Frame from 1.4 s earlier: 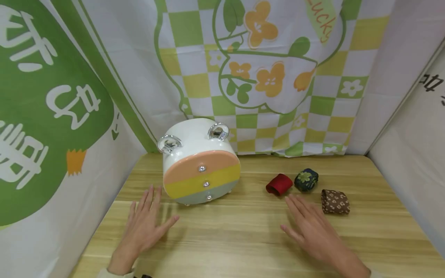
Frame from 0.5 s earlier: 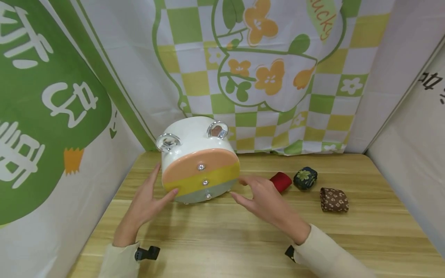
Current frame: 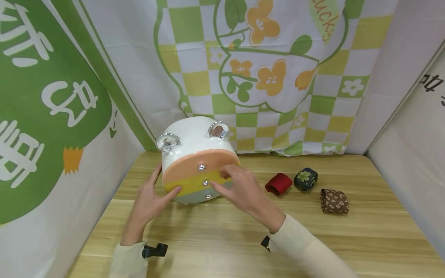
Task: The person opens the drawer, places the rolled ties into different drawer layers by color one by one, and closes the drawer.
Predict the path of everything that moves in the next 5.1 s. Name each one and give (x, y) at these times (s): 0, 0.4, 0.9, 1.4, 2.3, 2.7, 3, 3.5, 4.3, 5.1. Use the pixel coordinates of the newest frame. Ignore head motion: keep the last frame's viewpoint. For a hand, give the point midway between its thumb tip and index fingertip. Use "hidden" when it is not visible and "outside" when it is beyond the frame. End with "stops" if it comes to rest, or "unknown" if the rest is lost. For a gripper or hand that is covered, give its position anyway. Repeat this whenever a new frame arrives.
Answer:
orange drawer with silver knob: (201, 164) (201, 164) (201, 164) (200, 165) (201, 168) (202, 170) (203, 172) (203, 176) (205, 179) (205, 180)
right hand: (210, 179) (201, 176) (197, 173) (197, 172) (199, 176) (200, 179) (202, 183) (203, 190) (205, 195) (207, 201)

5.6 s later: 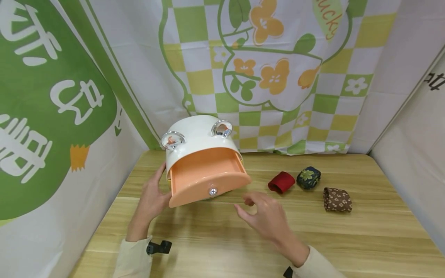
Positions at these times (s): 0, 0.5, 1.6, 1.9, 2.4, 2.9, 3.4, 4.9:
rolled red tie: (282, 182) (282, 182) (282, 182) (280, 182) (278, 183) (276, 183) (275, 184) (274, 169)
right hand: (233, 201) (269, 196) (279, 189) (279, 190) (277, 190) (275, 189) (274, 188) (274, 169)

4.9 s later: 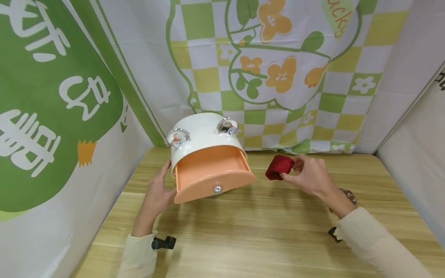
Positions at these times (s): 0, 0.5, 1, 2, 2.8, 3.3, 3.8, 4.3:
rolled red tie: (280, 168) (274, 159) (259, 152) (221, 159) (209, 162) (210, 163) (210, 163) (214, 160)
right hand: (279, 168) (275, 160) (261, 152) (225, 160) (214, 163) (213, 163) (214, 163) (222, 159)

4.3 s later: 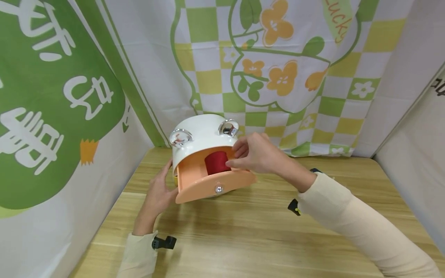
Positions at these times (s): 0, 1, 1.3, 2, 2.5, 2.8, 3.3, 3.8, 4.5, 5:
orange drawer with silver knob: (215, 177) (215, 177) (215, 177) (213, 175) (212, 170) (211, 167) (210, 163) (210, 161) stops
right hand: (224, 160) (223, 201) (218, 203) (212, 192) (210, 183) (209, 177) (207, 172) (207, 170) (214, 182) (208, 185)

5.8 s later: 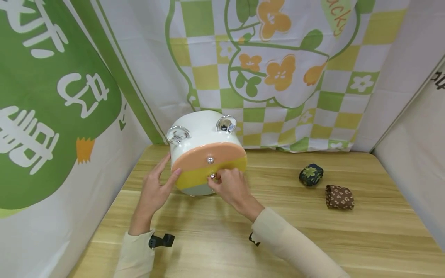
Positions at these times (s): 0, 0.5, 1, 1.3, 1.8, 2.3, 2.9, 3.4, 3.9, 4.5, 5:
yellow drawer with silver knob: (209, 175) (210, 176) (211, 179) (212, 181) (213, 184) stops
right hand: (208, 181) (210, 183) (211, 188) (214, 191) (215, 198) (216, 204) (248, 203) (303, 195) (327, 193) stops

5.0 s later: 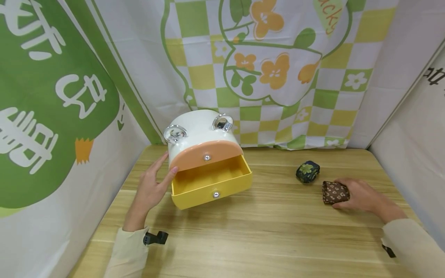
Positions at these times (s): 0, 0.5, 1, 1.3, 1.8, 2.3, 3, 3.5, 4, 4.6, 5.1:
rolled brown patterned tie: (336, 192) (337, 191) (335, 186) (324, 182) (299, 168) (268, 156) (229, 165) (218, 170) (210, 172) (209, 175) (211, 177)
right hand: (324, 193) (326, 192) (322, 186) (313, 182) (289, 168) (258, 158) (225, 171) (215, 174) (207, 177) (208, 177) (221, 173)

